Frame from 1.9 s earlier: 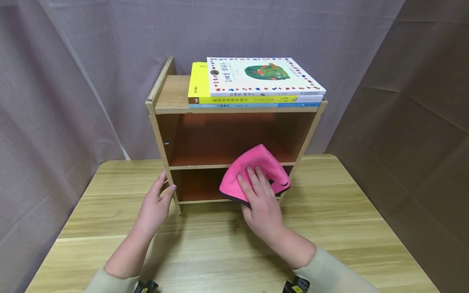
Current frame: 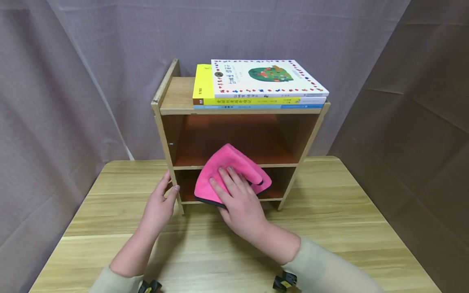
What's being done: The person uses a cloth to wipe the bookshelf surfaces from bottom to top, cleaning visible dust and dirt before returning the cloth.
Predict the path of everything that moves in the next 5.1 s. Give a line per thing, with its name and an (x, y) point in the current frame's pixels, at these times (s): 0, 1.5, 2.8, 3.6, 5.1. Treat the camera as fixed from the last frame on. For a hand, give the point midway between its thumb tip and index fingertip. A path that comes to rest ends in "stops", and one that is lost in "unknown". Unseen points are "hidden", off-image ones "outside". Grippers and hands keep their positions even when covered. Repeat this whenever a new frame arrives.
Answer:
pink cloth with black trim: (231, 177) (213, 177) (198, 177) (189, 180) (190, 205)
left hand: (185, 175) (174, 169) (175, 131) stops
right hand: (224, 191) (206, 192) (190, 194) (182, 197) (185, 220)

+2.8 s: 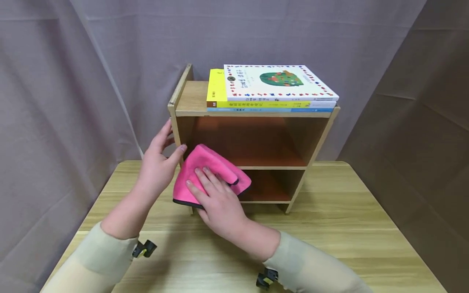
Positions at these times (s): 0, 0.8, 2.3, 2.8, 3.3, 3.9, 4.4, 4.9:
pink cloth with black trim: (208, 177) (199, 179) (199, 205) (200, 208) (203, 210) (212, 209) (217, 211) (227, 202)
right hand: (200, 193) (192, 196) (194, 219) (197, 222) (202, 221) (218, 222) (227, 221) (241, 215)

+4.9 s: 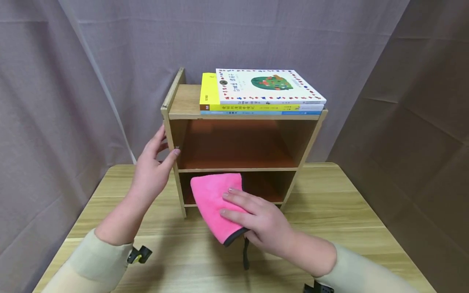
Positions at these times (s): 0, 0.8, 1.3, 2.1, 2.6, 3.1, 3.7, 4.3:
pink cloth with black trim: (221, 203) (252, 162) (258, 148) (255, 143) (241, 158) (242, 158) (255, 153) (277, 148)
right hand: (234, 215) (266, 174) (268, 152) (264, 151) (249, 174) (258, 164) (264, 159) (287, 153)

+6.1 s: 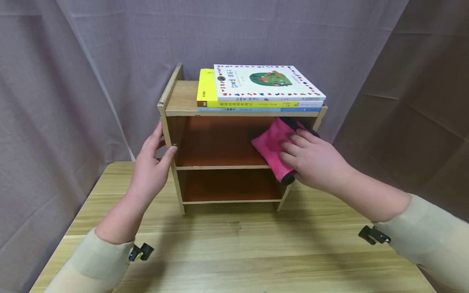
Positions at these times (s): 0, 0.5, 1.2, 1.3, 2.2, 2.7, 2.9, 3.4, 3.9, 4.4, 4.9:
pink cloth with black trim: (280, 148) (275, 153) (270, 155) (269, 155) (266, 154) (265, 153) (262, 153) (249, 154) (234, 155) (223, 155) (210, 155)
left hand: (177, 133) (178, 132) (177, 133) (178, 133) (178, 138) (180, 151) (179, 153) (175, 140) (168, 101) (173, 100) (172, 100)
right hand: (294, 158) (279, 166) (268, 170) (268, 170) (263, 166) (261, 165) (258, 165) (245, 165) (228, 165) (217, 165) (203, 166)

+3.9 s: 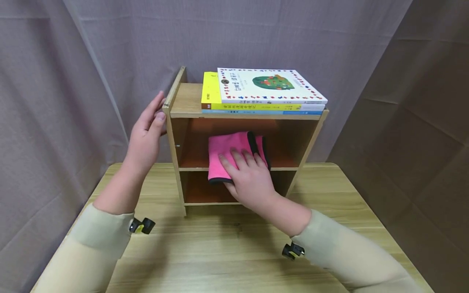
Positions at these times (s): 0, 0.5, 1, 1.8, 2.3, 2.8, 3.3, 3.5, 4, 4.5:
pink cloth with black trim: (236, 156) (225, 157) (212, 157) (204, 157) (209, 152) (204, 136) (188, 137) (183, 139) (179, 146) (187, 153)
right hand: (230, 167) (220, 166) (206, 168) (198, 167) (205, 158) (213, 140) (193, 137) (185, 137) (187, 151) (195, 164)

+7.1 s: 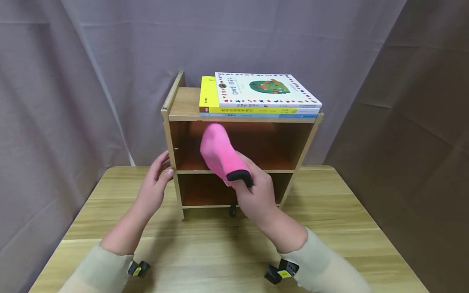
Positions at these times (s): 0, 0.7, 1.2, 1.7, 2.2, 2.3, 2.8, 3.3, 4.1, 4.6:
pink cloth with black trim: (223, 156) (309, 177) (345, 176) (341, 160) (333, 142) (330, 141) (319, 134) (314, 129) (307, 145) (301, 161)
right hand: (237, 163) (332, 185) (372, 177) (362, 162) (348, 146) (345, 144) (325, 132) (313, 137) (303, 155) (298, 170)

